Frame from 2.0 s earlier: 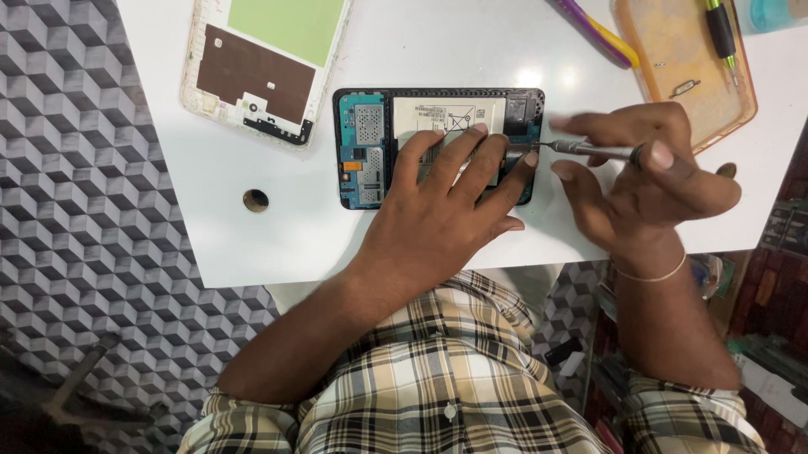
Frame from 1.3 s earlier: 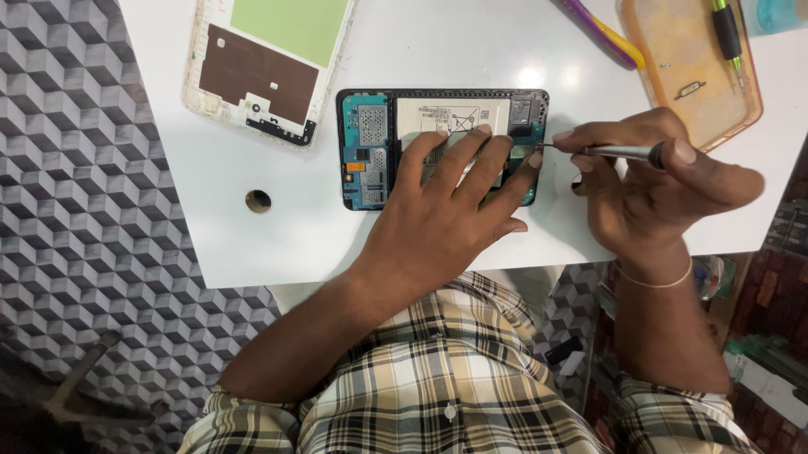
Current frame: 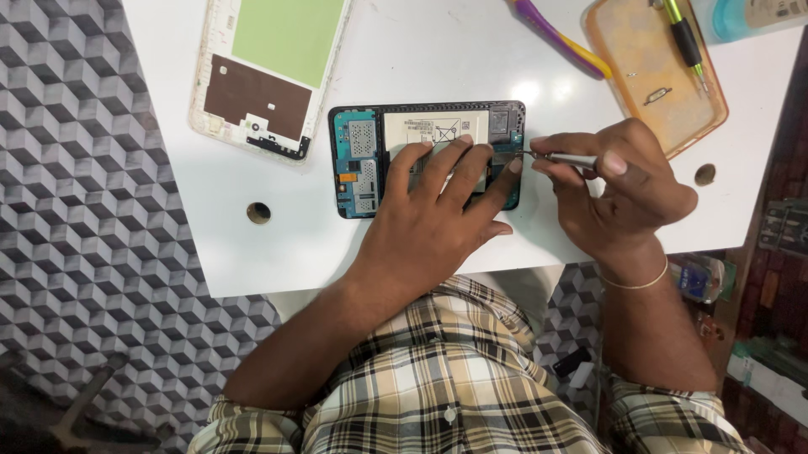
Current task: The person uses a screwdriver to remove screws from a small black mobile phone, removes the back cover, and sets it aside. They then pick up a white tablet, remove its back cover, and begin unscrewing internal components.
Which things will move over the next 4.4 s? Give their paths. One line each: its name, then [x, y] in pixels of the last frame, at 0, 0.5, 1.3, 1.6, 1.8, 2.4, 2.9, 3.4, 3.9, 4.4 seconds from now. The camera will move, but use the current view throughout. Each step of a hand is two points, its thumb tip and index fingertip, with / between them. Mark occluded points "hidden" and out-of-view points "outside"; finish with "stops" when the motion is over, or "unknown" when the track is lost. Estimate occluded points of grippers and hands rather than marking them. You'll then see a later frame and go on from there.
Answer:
opened black tablet with exposed battery: [427, 159] [429, 155] [432, 157] [432, 157] [432, 157] [440, 166] [433, 189] [425, 189] [447, 203] [462, 185]
silver precision screwdriver: [568, 159] [573, 161] [624, 145] [589, 129] [595, 135] [612, 142] [609, 138] [604, 132] [600, 160] [593, 143]
left hand: [509, 234]/[511, 168] [510, 233]/[514, 171] outside outside outside [445, 261]/[436, 182] [421, 240]/[433, 205] [399, 242]/[385, 201] [398, 215]/[412, 184] [541, 242]/[473, 159]
right hand: [537, 155]/[608, 138] [536, 155]/[601, 149] [610, 159]/[642, 110] [607, 163]/[609, 127] [605, 168]/[604, 142] [612, 147]/[623, 132] [608, 155]/[625, 122] [602, 149]/[621, 121] [599, 160]/[618, 150] [599, 162]/[609, 143]

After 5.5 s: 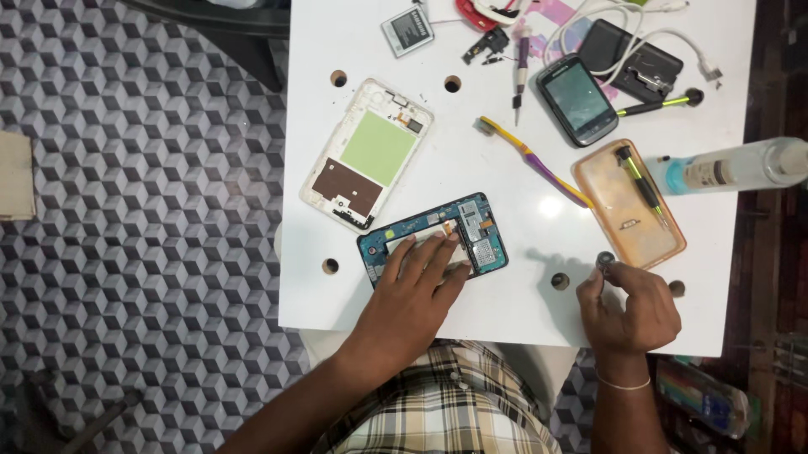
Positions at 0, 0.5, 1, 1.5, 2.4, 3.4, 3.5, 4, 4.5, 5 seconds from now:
opened black tablet with exposed battery: [433, 246] [431, 247] [431, 247] [429, 248] [442, 253] [472, 254] [472, 257] [467, 259] [466, 258] [473, 251]
silver precision screwdriver: [602, 269] [599, 273] [605, 280] [590, 272] [610, 260] [564, 259] [540, 245] [552, 225] [542, 238] [560, 236]
left hand: [441, 299]/[461, 265] [480, 285]/[478, 230] [479, 282]/[485, 237] [481, 285]/[485, 231] [397, 299]/[380, 274] [431, 302]/[410, 261] [441, 294]/[407, 244] [439, 296]/[395, 243] [427, 301]/[408, 261] [427, 286]/[404, 245]
right hand: [602, 264]/[615, 266] [596, 265]/[610, 268] [598, 265]/[614, 268] [590, 262]/[603, 261] [605, 258]/[611, 257] [542, 257]/[608, 245] [536, 248]/[598, 234] [553, 223]/[610, 209] [524, 245]/[591, 230] [540, 237]/[616, 229]

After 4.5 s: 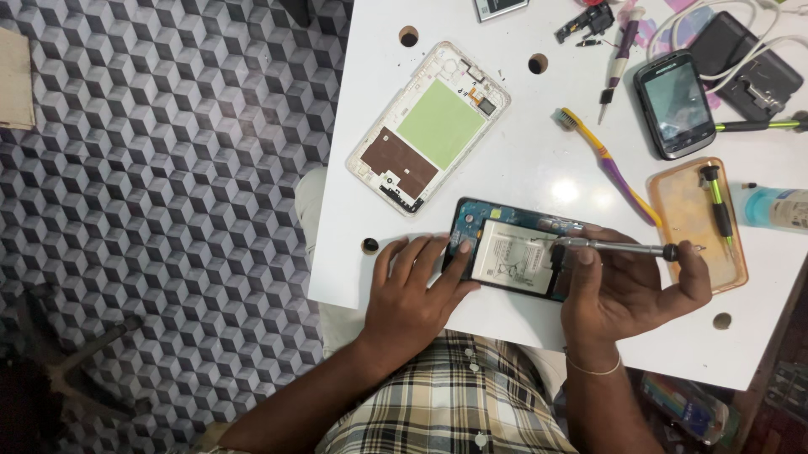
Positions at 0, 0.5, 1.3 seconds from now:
silver precision screwdriver: [616, 247] [635, 248] [628, 270]
left hand: [475, 290]/[465, 247] [477, 274]/[462, 229] [435, 206]/[394, 130]
right hand: [591, 250]/[678, 250] [611, 244]/[703, 252] [626, 265]/[636, 254]

